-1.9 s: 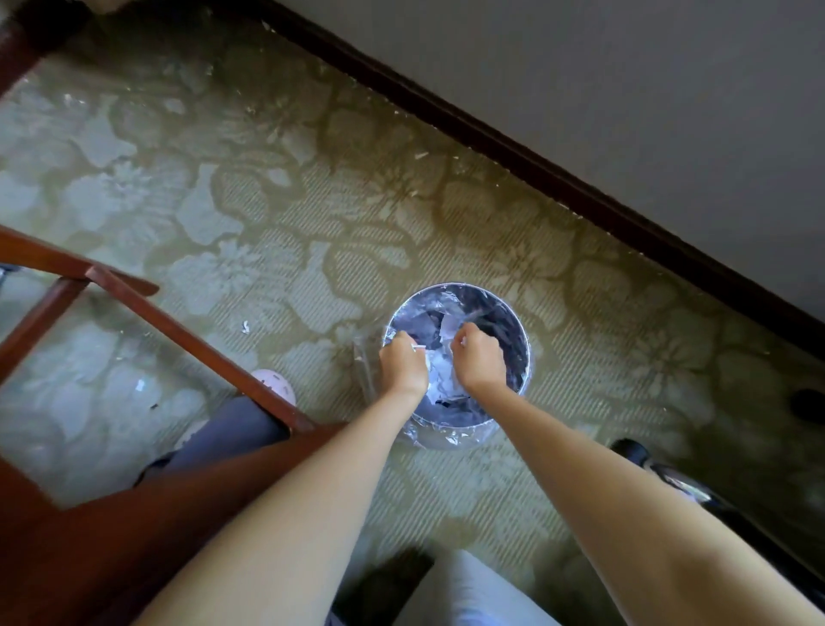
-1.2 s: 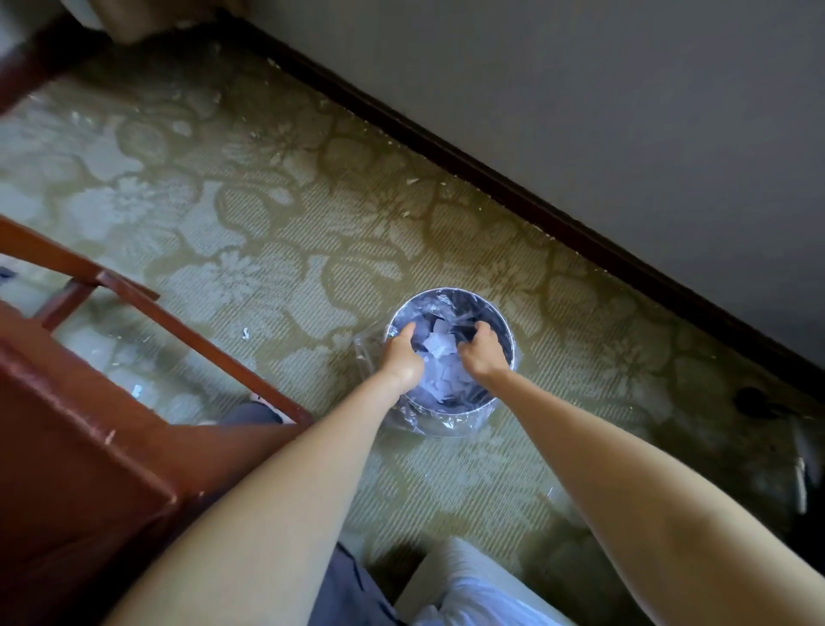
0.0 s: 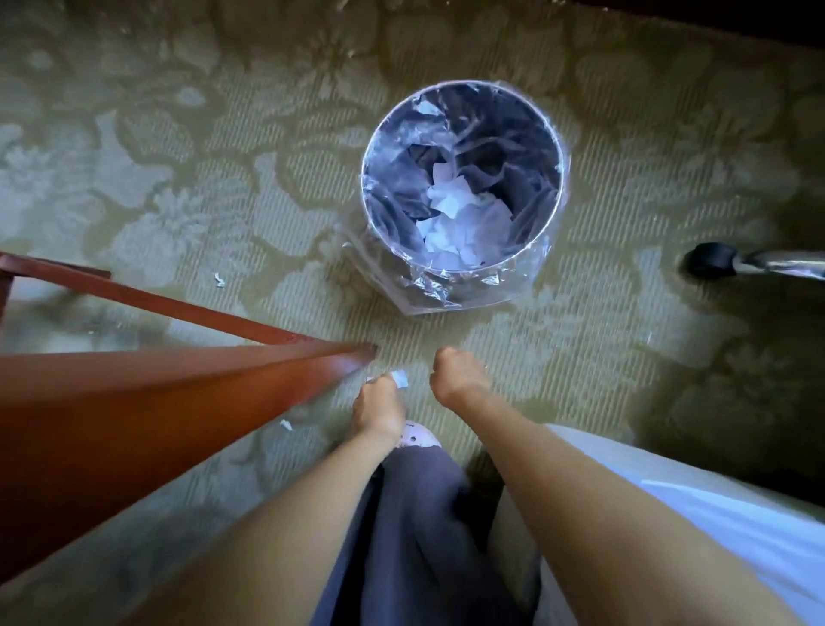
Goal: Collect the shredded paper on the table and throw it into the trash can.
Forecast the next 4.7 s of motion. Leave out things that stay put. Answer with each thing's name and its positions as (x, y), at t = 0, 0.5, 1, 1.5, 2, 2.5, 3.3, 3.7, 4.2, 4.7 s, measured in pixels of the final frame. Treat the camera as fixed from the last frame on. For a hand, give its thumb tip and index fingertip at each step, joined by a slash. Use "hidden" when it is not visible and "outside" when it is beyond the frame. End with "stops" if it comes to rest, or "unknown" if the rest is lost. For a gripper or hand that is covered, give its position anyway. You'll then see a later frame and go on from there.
small white paper scrap: (398, 379) (398, 379) (400, 379) (451, 329) hidden hidden hidden hidden hidden hidden
left hand: (386, 399)/(395, 385) (393, 385)/(384, 371) (389, 382)/(391, 382) (417, 311)/(424, 320) (402, 241)/(397, 232) unknown
right hand: (443, 371)/(443, 364) (411, 372)/(414, 368) (402, 377)/(403, 376) (466, 309)/(479, 323) (513, 218)/(508, 196) unknown

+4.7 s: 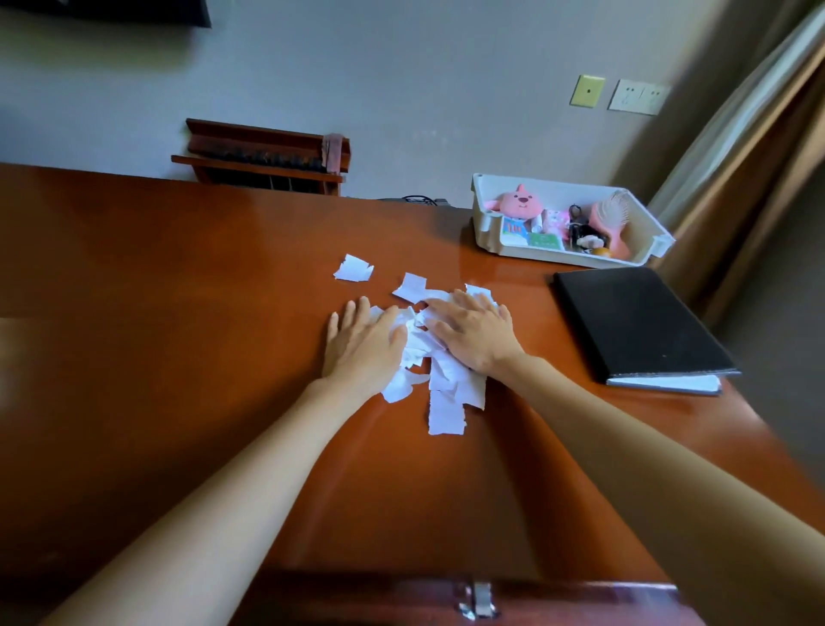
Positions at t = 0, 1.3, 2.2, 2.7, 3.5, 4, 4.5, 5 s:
bunch of white paper scraps: (405, 338) (463, 360) (474, 353) (573, 311) outside outside outside hidden
bunch of white paper scraps: (454, 338) (536, 367) (558, 358) (649, 350) outside outside outside hidden
left hand: (397, 321)/(395, 298) (448, 372)/(429, 353) (464, 335)/(453, 342) (600, 295)/(592, 324) outside outside outside outside
right hand: (431, 316)/(426, 298) (529, 395)/(534, 355) (575, 344)/(575, 343) (690, 321)/(672, 339) outside outside outside outside

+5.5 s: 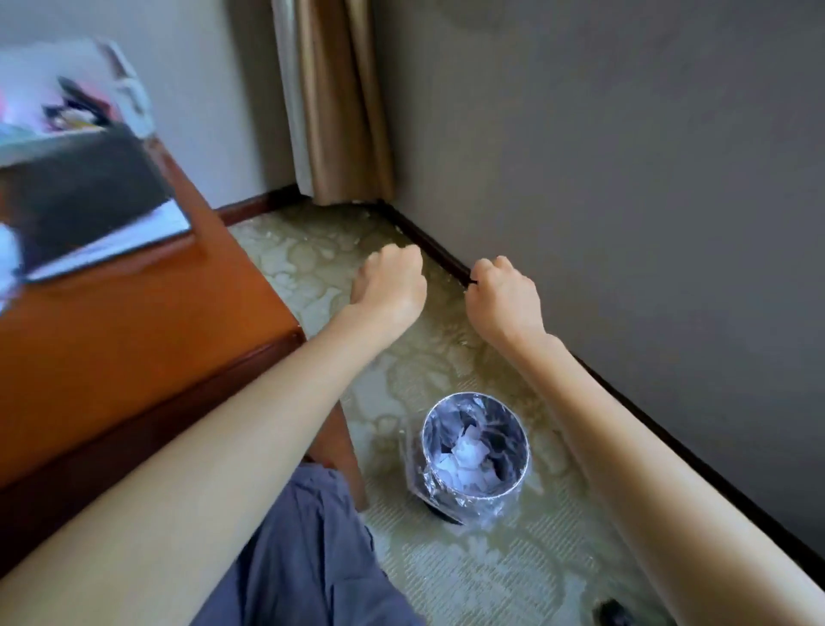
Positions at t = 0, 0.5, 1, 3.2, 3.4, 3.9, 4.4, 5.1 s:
bunch of white paper scraps: hidden outside outside outside outside (428, 267) (468, 384) hidden
bunch of white paper scraps: hidden (68, 258) (68, 258) (68, 195) (139, 171) (474, 251) (492, 398) hidden
left hand: (405, 260)/(409, 263) outside outside outside outside (392, 281)/(412, 282) (465, 375)/(471, 385) (451, 430)/(456, 416)
right hand: (486, 278)/(482, 278) outside outside outside outside (463, 256)/(463, 275) (507, 386)/(503, 394) (496, 448)/(490, 453)

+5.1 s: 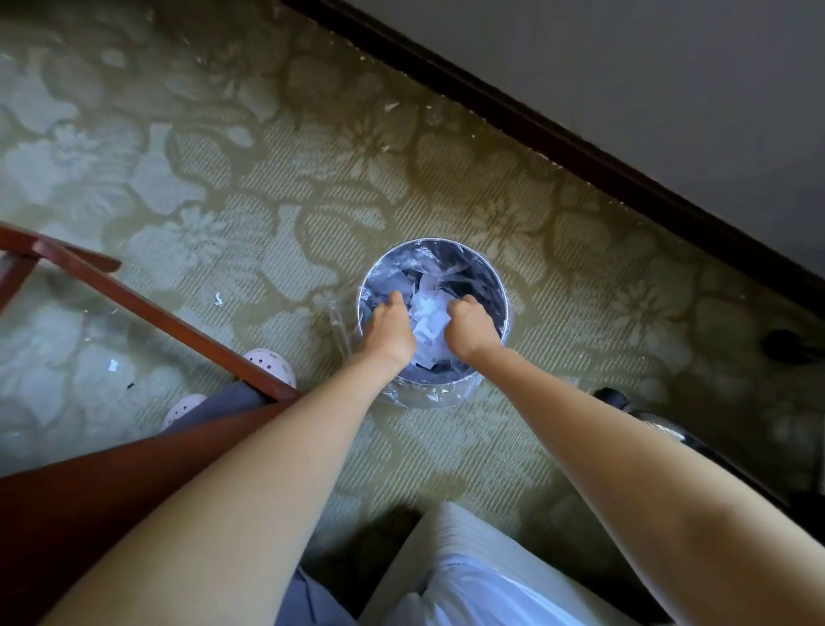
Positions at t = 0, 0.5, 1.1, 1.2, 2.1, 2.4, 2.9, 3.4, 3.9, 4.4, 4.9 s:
bunch of white paper scraps: hidden hidden hidden hidden hidden hidden hidden hidden hidden (408, 257) (408, 290)
bunch of white paper scraps: hidden hidden hidden hidden hidden hidden hidden hidden (264, 96) (454, 268) (441, 293)
left hand: (392, 329)/(396, 298) (309, 231)/(313, 218) unknown
right hand: (464, 322)/(456, 328) (458, 248)/(444, 226) unknown

